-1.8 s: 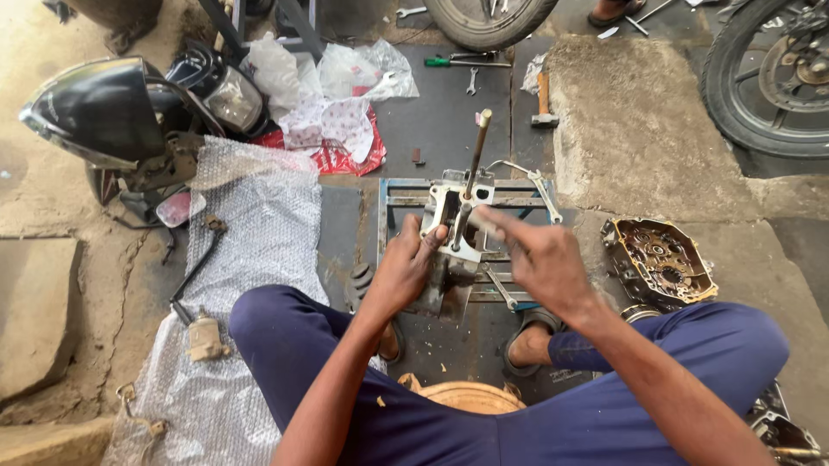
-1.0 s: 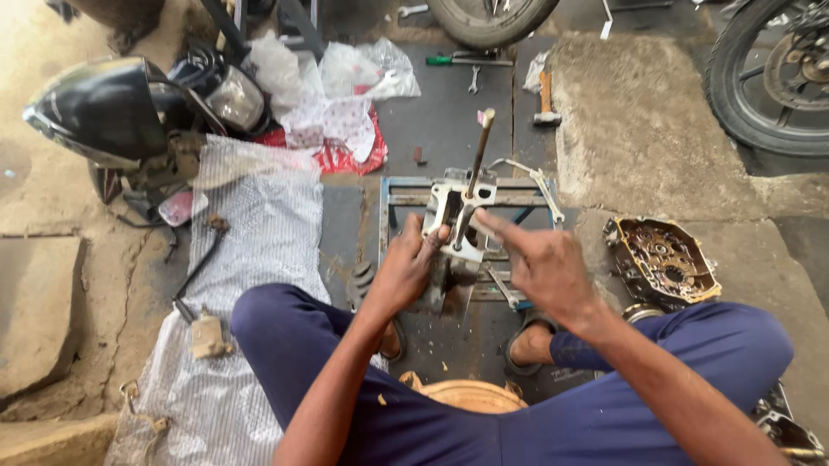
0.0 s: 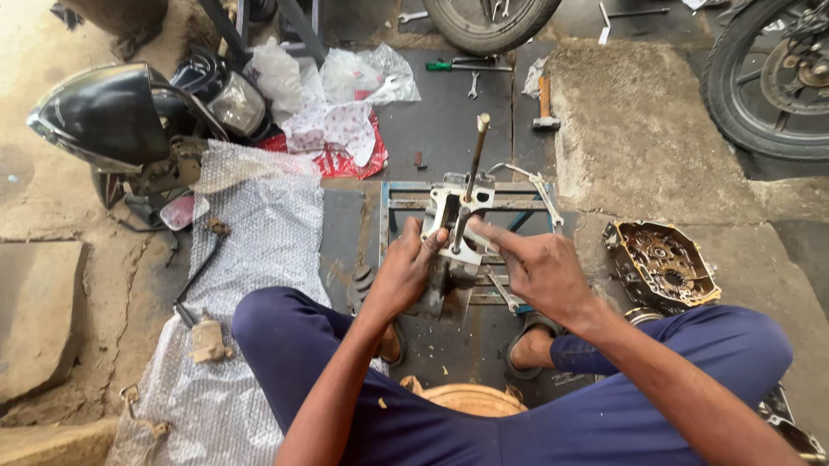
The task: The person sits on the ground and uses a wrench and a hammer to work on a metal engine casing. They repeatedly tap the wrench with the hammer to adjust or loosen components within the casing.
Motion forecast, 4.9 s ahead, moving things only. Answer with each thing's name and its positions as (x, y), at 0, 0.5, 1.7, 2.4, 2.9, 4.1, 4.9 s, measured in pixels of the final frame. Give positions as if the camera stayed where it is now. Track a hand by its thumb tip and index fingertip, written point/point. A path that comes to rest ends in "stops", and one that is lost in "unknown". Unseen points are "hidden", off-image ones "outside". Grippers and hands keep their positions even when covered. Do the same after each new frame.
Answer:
flat steel scraper blade: (481, 238) (482, 230) (481, 231) (478, 231) (492, 218) (491, 199) (490, 200)
right hand: (504, 244)/(475, 218) (500, 241)/(475, 213) (496, 240)/(472, 221) (495, 235)/(468, 220) (496, 235)/(477, 209) (500, 213)/(494, 176) (498, 224)/(495, 178)

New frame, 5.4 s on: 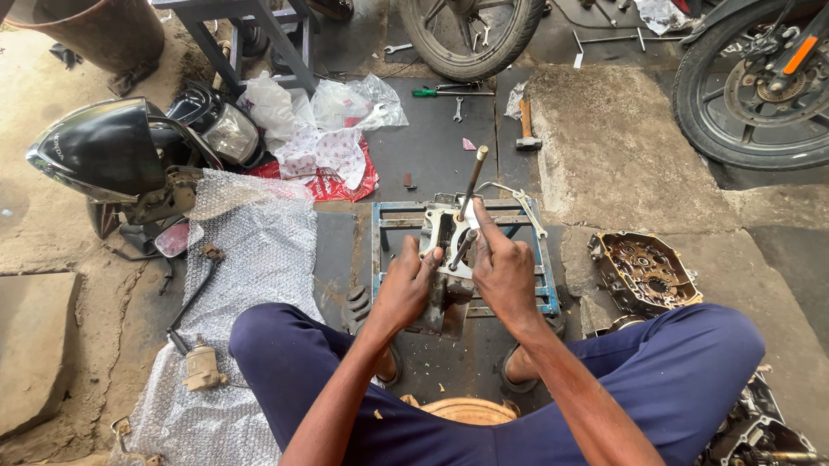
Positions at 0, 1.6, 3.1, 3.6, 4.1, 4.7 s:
metal engine casing with two long studs: (448, 261) (444, 257) hidden hidden hidden (421, 273)
flat steel scraper blade: (475, 215) (473, 204) (502, 313) (523, 307) stops
right hand: (479, 235)/(478, 200) (481, 217)/(481, 185) (508, 325)/(512, 319) (507, 320)/(515, 313) (539, 279)/(543, 272) (533, 249)/(546, 235)

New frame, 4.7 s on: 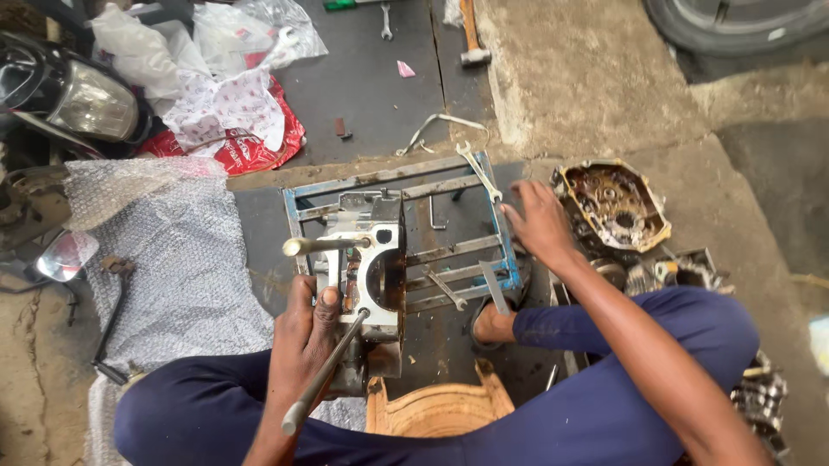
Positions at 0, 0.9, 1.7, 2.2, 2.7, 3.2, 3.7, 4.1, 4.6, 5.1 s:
metal engine casing with two long studs: (363, 287) (365, 279) (375, 265) (373, 264) (373, 271) (366, 279) (367, 284) (363, 285) (362, 288) (372, 278)
flat steel scraper blade: (494, 287) (494, 287) (494, 287) (494, 287) (494, 287) (494, 287) (494, 287) (494, 287) (494, 287) (510, 267)
pair of silver wrenches: (479, 172) (489, 174) (472, 173) (477, 180) (489, 268) (487, 194) (482, 165) (473, 164) stops
left hand: (329, 287)/(332, 299) (333, 276)/(336, 290) (341, 205)/(331, 271) (309, 208)/(341, 251) (332, 235)/(367, 266) (323, 246)/(351, 254) (326, 255)/(348, 285) (326, 257)/(348, 290) (322, 260)/(346, 295) (335, 251)/(356, 273)
right hand: (498, 208)/(511, 189) (508, 169)/(516, 175) (501, 168)/(500, 181) (510, 173)/(507, 186) (505, 294)/(491, 294) (495, 204)/(505, 207) (477, 169)/(487, 174) (477, 165)/(493, 175) (487, 282)/(525, 245) (498, 282)/(516, 248)

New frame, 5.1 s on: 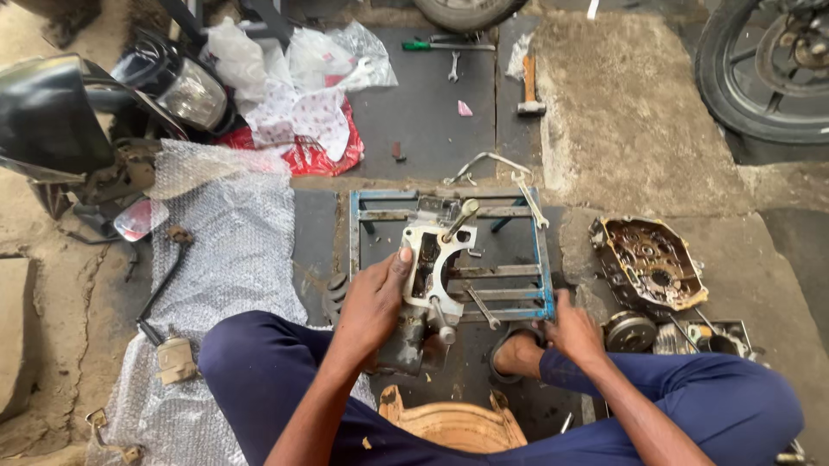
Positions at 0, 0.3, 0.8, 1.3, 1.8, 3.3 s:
flat steel scraper blade: (549, 303) (540, 301) (562, 287) (482, 234) (451, 214) (450, 222)
right hand: (532, 317)/(555, 288) (536, 305)/(562, 284) (553, 279)/(562, 280) (478, 245)/(483, 225) (471, 236)/(466, 204) (469, 248)/(465, 225)

